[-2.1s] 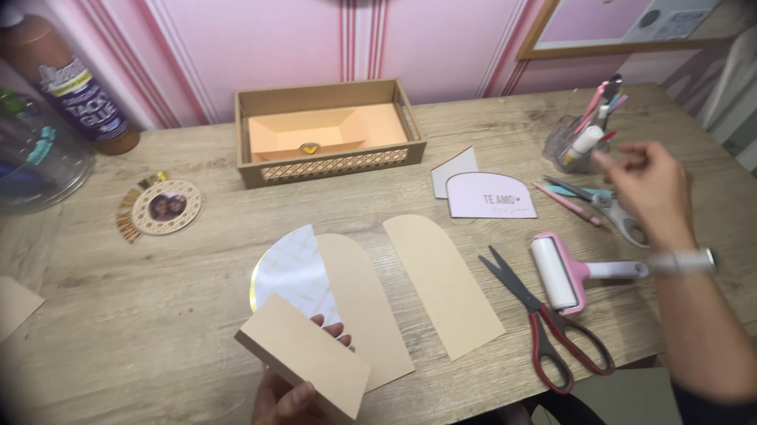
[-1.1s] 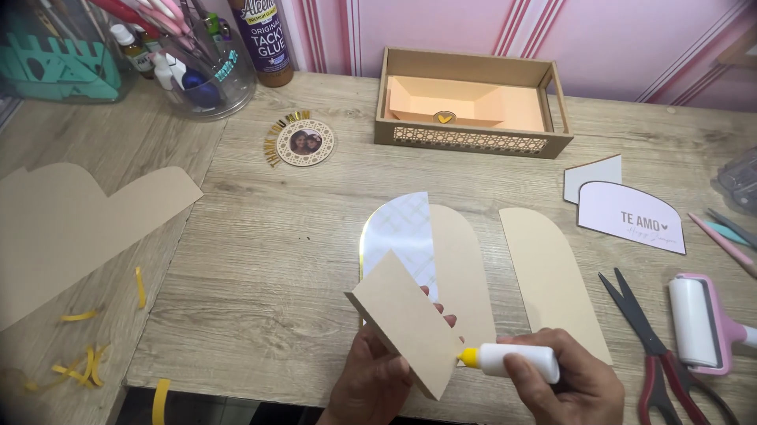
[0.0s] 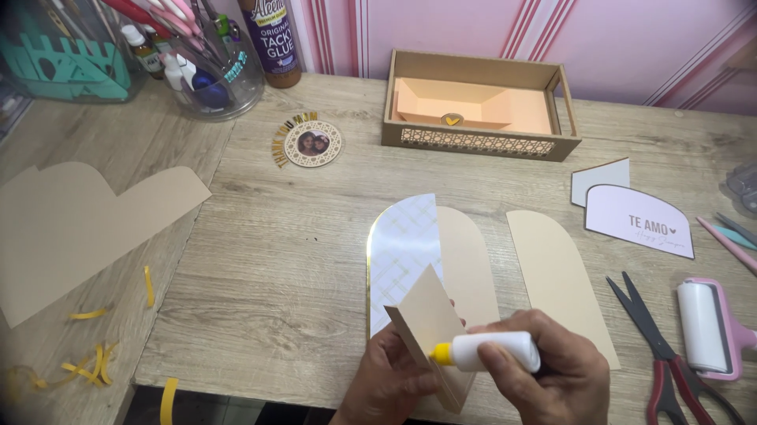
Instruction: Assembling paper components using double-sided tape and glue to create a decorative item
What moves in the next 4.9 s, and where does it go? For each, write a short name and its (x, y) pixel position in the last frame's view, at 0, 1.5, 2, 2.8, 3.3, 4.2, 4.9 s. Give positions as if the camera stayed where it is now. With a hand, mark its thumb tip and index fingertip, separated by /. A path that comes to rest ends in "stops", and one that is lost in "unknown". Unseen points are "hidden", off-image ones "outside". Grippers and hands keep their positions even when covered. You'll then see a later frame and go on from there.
folded tan paper pocket: (428, 331) (421, 336) (431, 340) (399, 337) (420, 314) (485, 282) (525, 284)
white glue bottle with yellow tip: (487, 352) (524, 357) (505, 343) outside outside outside outside
left hand: (436, 385)/(443, 314) (427, 386)/(438, 307) (435, 392)/(445, 316) (382, 310)/(419, 308) (456, 332)/(414, 272) (477, 314)/(445, 289) (493, 334)/(478, 322)
right hand: (483, 347)/(476, 340) (521, 351)/(518, 361) (502, 345)/(499, 345) outside outside/(749, 178) (528, 310)/(577, 281) (523, 336)/(479, 296)

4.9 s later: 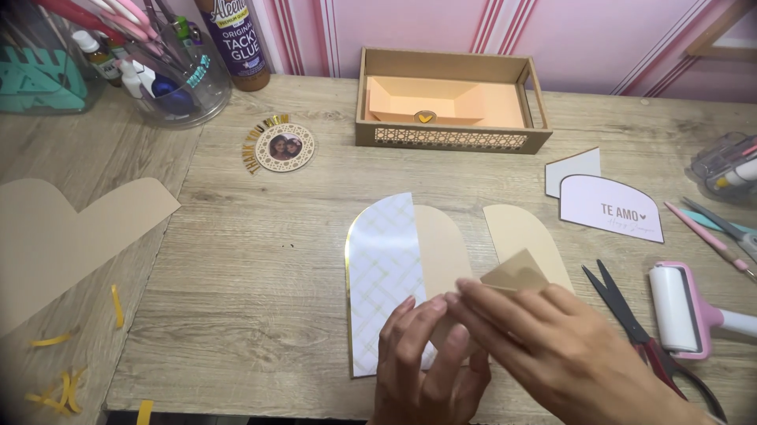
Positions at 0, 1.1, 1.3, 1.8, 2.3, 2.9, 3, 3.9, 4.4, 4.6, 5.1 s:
folded tan paper pocket: (503, 289) (449, 303) (450, 304) (449, 307) (448, 305) (448, 304) (448, 305) (446, 322) stops
left hand: (473, 341)/(457, 334) (410, 353)/(418, 310) (414, 351)/(414, 306) (411, 360)/(415, 306) (425, 354)/(417, 305) (425, 354)/(417, 307) (426, 354)/(416, 306) (428, 358)/(420, 311) (428, 359)/(420, 308) (428, 358)/(419, 307) (425, 355)/(412, 302)
right hand: (504, 341)/(458, 304) (485, 342)/(423, 328) (488, 343)/(429, 331) (482, 340)/(420, 327) (475, 338)/(417, 325) (480, 338)/(417, 326) (480, 337)/(417, 327) (490, 368)/(467, 341) (487, 364)/(466, 341) (485, 363)/(465, 341) (474, 362)/(463, 339)

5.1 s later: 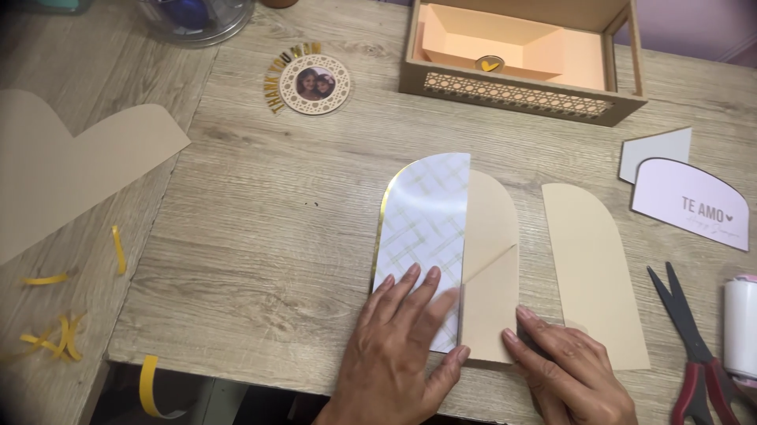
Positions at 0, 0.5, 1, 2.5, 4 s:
folded tan paper pocket: (488, 309) (491, 311) (490, 310) (498, 258) (493, 265)
arched card with white and gold patterned panel: (450, 254) (450, 254) (450, 254) (437, 283) (442, 295)
left hand: (464, 350)/(458, 289) (467, 349)/(472, 293) (469, 351)/(472, 294) (436, 282)/(450, 249) (432, 334)/(477, 282)
right hand: (520, 363)/(510, 336) (527, 363)/(511, 337) (534, 367)/(511, 339) (522, 367)/(551, 315) (518, 310)/(525, 264)

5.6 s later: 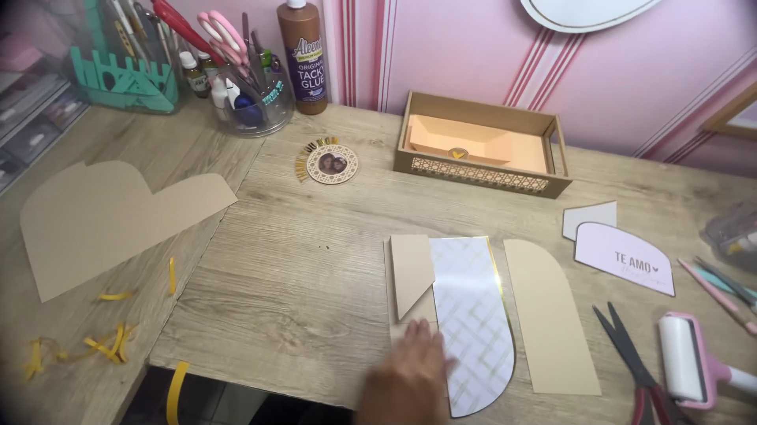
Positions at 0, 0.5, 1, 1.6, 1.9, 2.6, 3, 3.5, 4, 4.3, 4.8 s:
folded tan paper pocket: (412, 272) (413, 282) stops
arched card with white and gold patterned panel: (452, 321) (457, 320) (459, 310) (456, 309) stops
pink plastic spatula tool: hidden (489, 375) (437, 326) (432, 323) (432, 329) (437, 335) (438, 340) (436, 335) (438, 342) (440, 342) (434, 327)
left hand: (453, 359)/(436, 332) (402, 311)/(412, 251) (400, 299)/(402, 250) stops
right hand: (650, 406)/(642, 383) (527, 420)/(510, 380) (450, 380)/(452, 331) (456, 374)/(429, 333) (453, 383)/(426, 333) (461, 398)/(433, 345) (468, 424)/(439, 360) (458, 395)/(425, 340) (472, 417)/(447, 372) outside/(444, 368) (460, 376)/(429, 327)

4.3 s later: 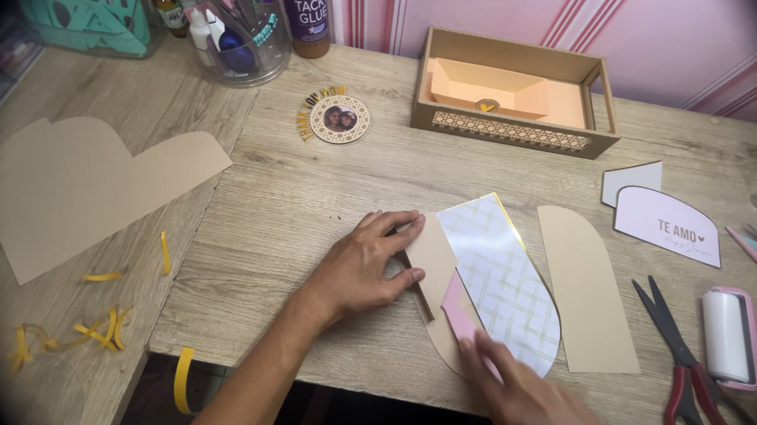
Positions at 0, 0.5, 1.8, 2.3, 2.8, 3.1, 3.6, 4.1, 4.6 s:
folded tan paper pocket: (432, 261) (433, 261) (440, 275) (399, 275) (446, 284) (471, 296) (457, 309) hidden hidden
arched card with white and gold patterned panel: (481, 283) (484, 280) (510, 298) (420, 233) (416, 248) (444, 252) (425, 241) stops
tan half-arch paper panel: (588, 289) (588, 289) (588, 289) (588, 289) (585, 281) (578, 290) (501, 270) (478, 266) (478, 264)
left hand: (419, 278)/(423, 222) (420, 277)/(422, 222) (422, 293)/(462, 231) (405, 312)/(381, 240) (423, 337)/(413, 281) (445, 342)/(433, 279) (468, 366)/(427, 263) (465, 346)/(452, 293) (459, 344)/(454, 290)
right hand: (489, 411)/(461, 341) (483, 355)/(450, 304) unknown

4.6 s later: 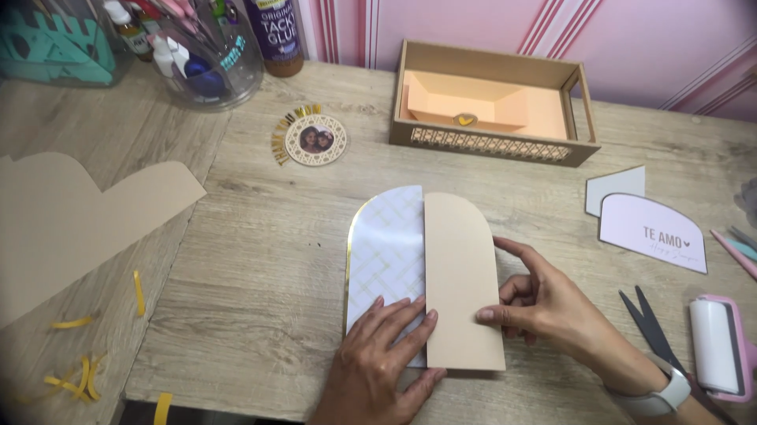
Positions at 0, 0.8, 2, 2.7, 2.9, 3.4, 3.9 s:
tan half-arch paper panel: (462, 283) (465, 285) (457, 287) (455, 285) stops
left hand: (444, 373)/(436, 317) (443, 376)/(440, 323) (440, 374)/(438, 323) (443, 372)/(433, 321) (443, 374)/(437, 321) (440, 373)/(445, 344) (441, 373)/(437, 324)
right hand: (481, 318)/(486, 244) (483, 319)/(485, 252) (476, 323)/(480, 252) (472, 338)/(481, 251) (471, 339)/(477, 253) stops

